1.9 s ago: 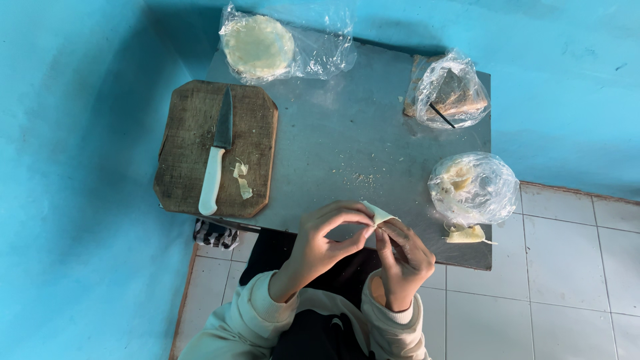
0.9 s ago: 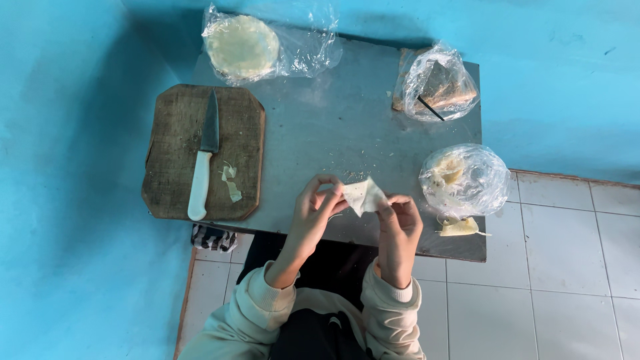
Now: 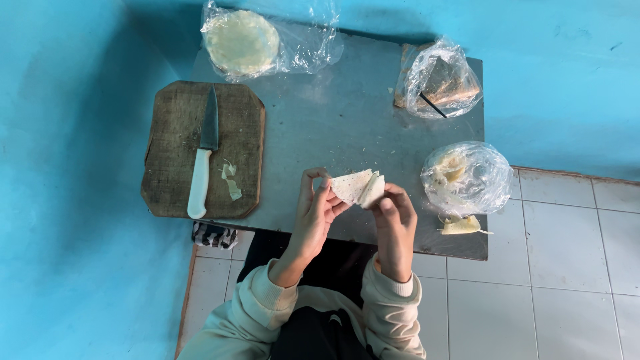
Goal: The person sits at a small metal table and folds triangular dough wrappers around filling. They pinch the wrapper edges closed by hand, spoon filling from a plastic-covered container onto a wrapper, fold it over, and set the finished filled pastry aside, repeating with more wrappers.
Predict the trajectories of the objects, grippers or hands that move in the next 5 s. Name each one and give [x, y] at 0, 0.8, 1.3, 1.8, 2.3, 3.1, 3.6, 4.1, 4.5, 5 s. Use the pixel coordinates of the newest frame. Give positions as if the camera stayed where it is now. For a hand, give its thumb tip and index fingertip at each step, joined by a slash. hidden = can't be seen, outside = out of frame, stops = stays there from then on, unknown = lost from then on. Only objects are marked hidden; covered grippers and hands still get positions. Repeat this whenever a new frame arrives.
pale triangular dough wrapper: [358, 188] [341, 178] [358, 184] [360, 187] [366, 193] [359, 196] [364, 194] [364, 196] [363, 194] [358, 195]
left hand: [323, 180]/[328, 175] [311, 172]/[317, 169] [335, 185]/[339, 184] [333, 187]/[339, 186] [338, 194]/[343, 193] [337, 195]/[340, 191] [335, 191]/[342, 192] [352, 198]/[342, 190] [354, 197]/[357, 183] [351, 192]/[343, 191]
right hand: [383, 200]/[380, 187] [392, 200]/[393, 194] [373, 189]/[381, 173] [377, 197]/[382, 173] [390, 191]/[387, 168] [374, 202]/[384, 194] [384, 196]/[390, 190] [382, 201]/[383, 184] [379, 200]/[383, 193] [368, 194]/[376, 188]

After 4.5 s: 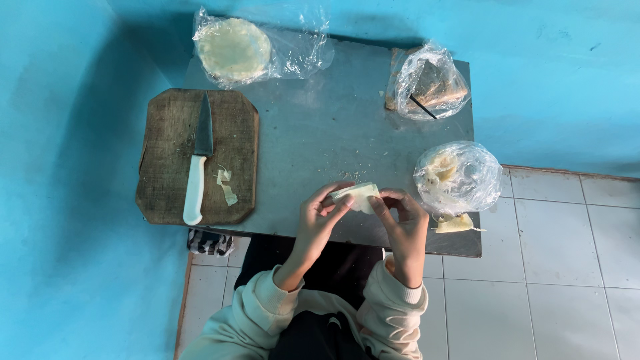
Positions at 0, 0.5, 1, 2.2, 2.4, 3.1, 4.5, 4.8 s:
left hand: [349, 199]/[352, 185] [346, 195]/[338, 194] [342, 195]/[334, 195] [342, 199]/[336, 196] [342, 199]/[331, 196] [341, 200]/[331, 198] [338, 202]/[337, 195] [339, 202]/[336, 196]
right hand: [374, 201]/[377, 195] [363, 196]/[371, 190] [361, 198]/[371, 187] [371, 204]/[376, 199] [369, 204]/[374, 199] [370, 207]/[372, 200] [372, 209]/[372, 203] [434, 192]/[448, 180]

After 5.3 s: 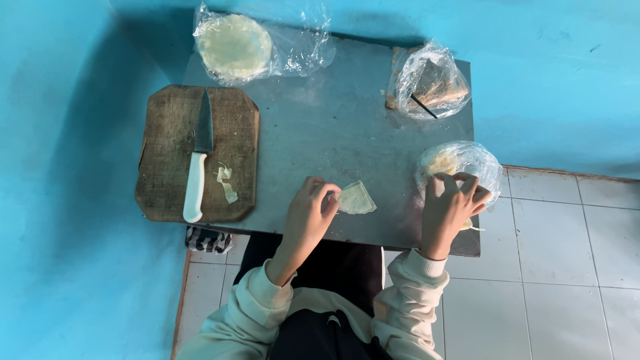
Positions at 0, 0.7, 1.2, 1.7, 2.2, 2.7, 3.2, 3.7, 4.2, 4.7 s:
left hand: [335, 197]/[335, 189] [332, 193]/[335, 184] [330, 192]/[332, 184] [332, 192]/[334, 184] [334, 192]/[336, 184] [334, 191]/[336, 183] [333, 192]/[336, 184] [345, 208]/[350, 196] stops
right hand: [431, 181]/[437, 176] [426, 176]/[432, 173] [426, 178]/[439, 170] [427, 176]/[432, 172] [427, 176]/[438, 165] [429, 175]/[435, 172] [429, 183]/[443, 174] [388, 202]/[371, 186] [381, 209]/[362, 187] [378, 209]/[367, 184]

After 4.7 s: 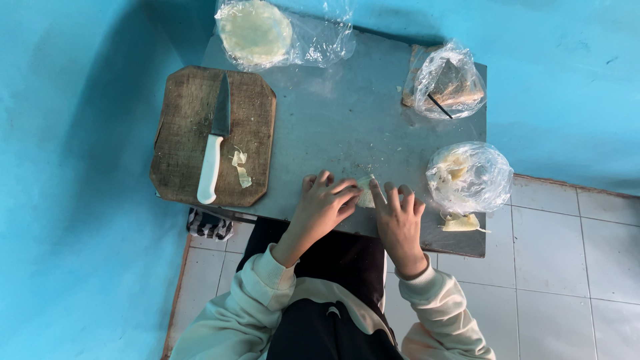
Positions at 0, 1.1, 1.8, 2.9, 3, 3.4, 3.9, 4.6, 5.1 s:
right hand: [384, 205]/[376, 180] [437, 182]/[440, 177] [431, 176]/[435, 173] [439, 179]/[446, 176] [439, 180]/[448, 175] [441, 187]/[453, 174] [394, 197]/[376, 177] [400, 196]/[378, 173] [391, 190]/[382, 176]

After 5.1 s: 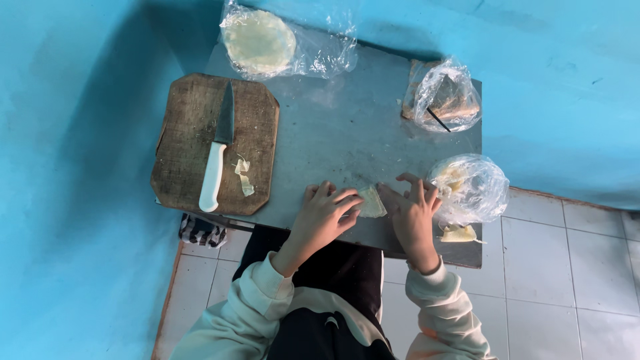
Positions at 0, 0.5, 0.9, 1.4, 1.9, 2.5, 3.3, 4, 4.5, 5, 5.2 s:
small black spoon: [436, 118] [436, 118] [436, 118] [436, 118] [436, 118] [437, 115] [429, 102] [448, 100] [474, 125] [401, 199] [389, 203]
left hand: [355, 212]/[360, 201] [355, 214]/[361, 201] [355, 213]/[360, 201] [355, 212]/[360, 202] [348, 202]/[339, 187] [352, 210]/[344, 203] [355, 217]/[352, 198] stops
right hand: [388, 200]/[381, 186] [396, 207]/[372, 190] [393, 210]/[370, 193] [394, 209]/[381, 195] [437, 176]/[435, 165] [437, 115]/[437, 112] [446, 84]/[433, 96] [466, 81]/[456, 89] [508, 115]/[493, 121] [429, 193]/[417, 196] [411, 199]/[403, 199]

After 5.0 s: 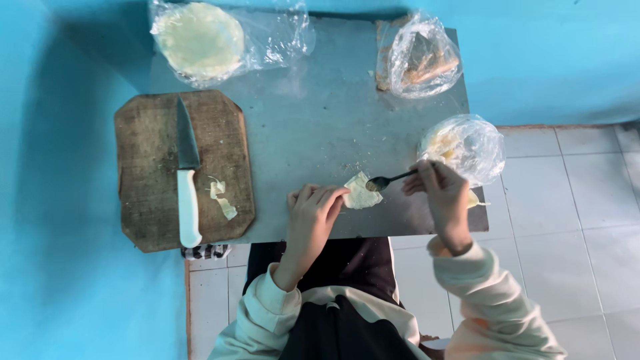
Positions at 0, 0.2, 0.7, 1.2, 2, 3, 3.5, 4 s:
small black spoon: [396, 178] [384, 184] [374, 200] [369, 206] [375, 204] [416, 73] [411, 81] [411, 81]
left hand: [343, 201]/[345, 190] [345, 200]/[346, 191] [352, 200]/[354, 190] [354, 200]/[354, 188] [348, 199]/[350, 188] [339, 194]/[334, 173] [348, 199]/[353, 186] [342, 207]/[353, 192]
right hand: [424, 164]/[412, 170] [406, 174]/[398, 175] [382, 204]/[386, 203] [372, 216]/[377, 214] [377, 215]/[384, 213] [425, 71]/[425, 68] [398, 137]/[400, 126] [375, 202]/[386, 196]

